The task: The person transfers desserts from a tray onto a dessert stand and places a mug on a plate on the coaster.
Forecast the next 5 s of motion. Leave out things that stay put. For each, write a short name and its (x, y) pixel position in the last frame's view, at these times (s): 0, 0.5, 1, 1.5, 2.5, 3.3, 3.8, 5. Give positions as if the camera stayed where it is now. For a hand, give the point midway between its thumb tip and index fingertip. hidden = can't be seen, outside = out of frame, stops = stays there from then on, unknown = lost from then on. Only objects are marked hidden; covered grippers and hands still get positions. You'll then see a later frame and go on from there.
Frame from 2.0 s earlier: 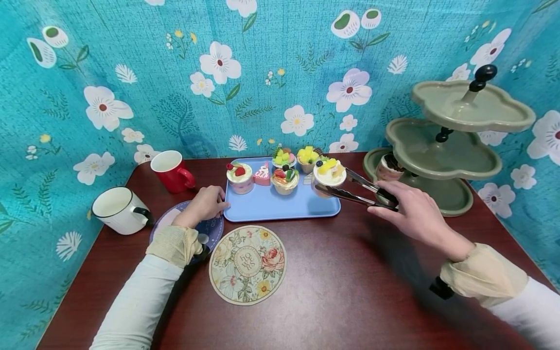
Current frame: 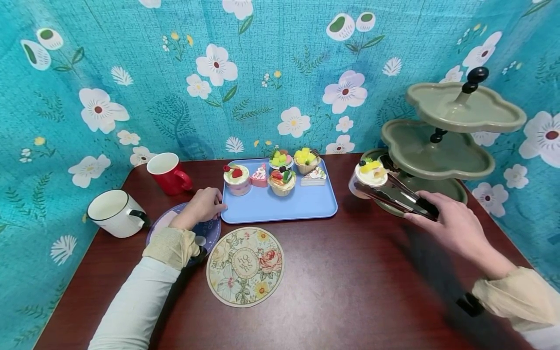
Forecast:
metal tongs with black handle: (401, 196) (407, 200) (415, 202) (421, 206) (433, 210) (443, 211) (449, 210) (462, 208)
cream cupcake with yellow fruit and blueberry: (369, 179) (377, 183) (385, 183) (390, 187) (402, 191) (415, 192) (422, 192) (436, 190)
right hand: (418, 203) (424, 210) (431, 212) (436, 215) (449, 220) (460, 222) (466, 221) (482, 216)

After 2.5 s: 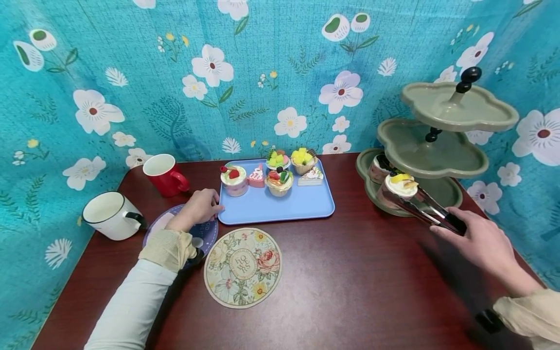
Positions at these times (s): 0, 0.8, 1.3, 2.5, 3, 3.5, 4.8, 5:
metal tongs with black handle: (429, 209) (439, 210) (444, 209) (457, 206) (457, 206) stops
cream cupcake with yellow fruit and blueberry: (398, 191) (411, 191) (417, 190) (432, 189) stops
right hand: (444, 218) (455, 220) (461, 219) (477, 214) (477, 215) (478, 216) stops

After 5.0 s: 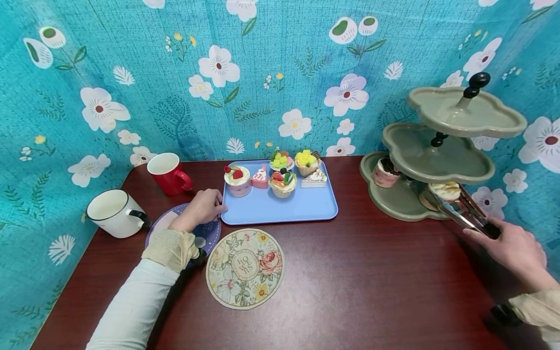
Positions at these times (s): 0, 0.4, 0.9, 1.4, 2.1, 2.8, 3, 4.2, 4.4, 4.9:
metal tongs with black handle: (466, 212) (466, 213) (467, 214) (473, 219) (487, 234) (449, 237) (435, 232) (364, 221) (349, 220) (317, 215)
right hand: (486, 224) (486, 225) (488, 226) (497, 233) (511, 252) (467, 250) (450, 246) (381, 231) (365, 229) (335, 222)

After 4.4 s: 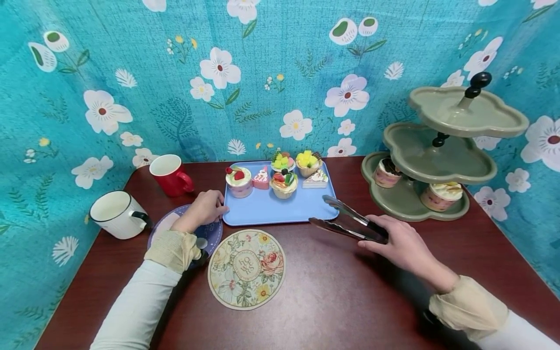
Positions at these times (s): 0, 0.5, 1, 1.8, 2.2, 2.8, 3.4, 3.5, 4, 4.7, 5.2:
metal tongs with black handle: (350, 221) (318, 216) (291, 211) (272, 204) (267, 201) (258, 198) stops
right hand: (367, 230) (337, 222) (309, 216) (293, 213) (289, 210) (278, 208) (271, 206) stops

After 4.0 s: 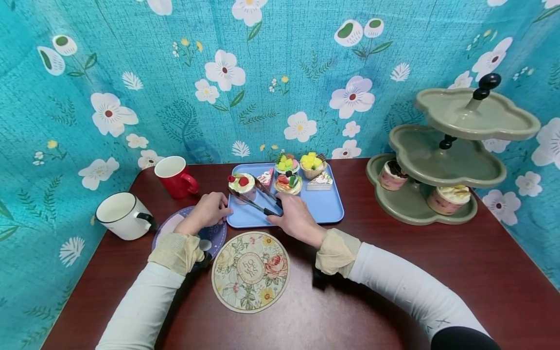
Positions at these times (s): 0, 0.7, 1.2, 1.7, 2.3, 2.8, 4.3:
metal tongs with black handle: (259, 198) (260, 198) (260, 198) (260, 199) (264, 199) (267, 200) (282, 205)
cream cupcake with red berries: (242, 187) (242, 186) (242, 185) (242, 186) (245, 185) (247, 187) (257, 190)
right hand: (274, 208) (276, 207) (276, 208) (275, 207) (280, 204) (283, 206) (300, 209)

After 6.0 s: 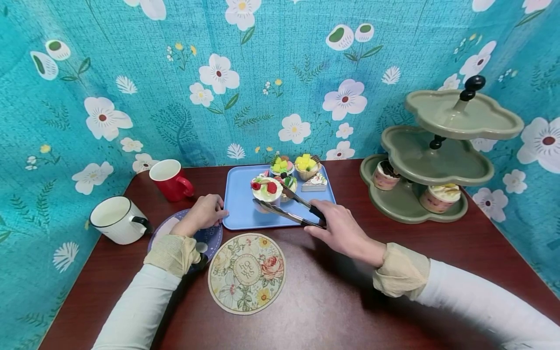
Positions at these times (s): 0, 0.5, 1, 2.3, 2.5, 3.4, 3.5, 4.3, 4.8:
metal tongs with black handle: (294, 209) (299, 208) (311, 206) (329, 203) (331, 204) (348, 199) (350, 199) (361, 199) (370, 199)
cream cupcake with red berries: (267, 193) (272, 193) (284, 191) (301, 188) (304, 188) (320, 181) (321, 181) (334, 180) (342, 179)
right hand: (311, 215) (317, 215) (330, 213) (348, 214) (350, 215) (365, 210) (367, 209) (380, 209) (388, 210)

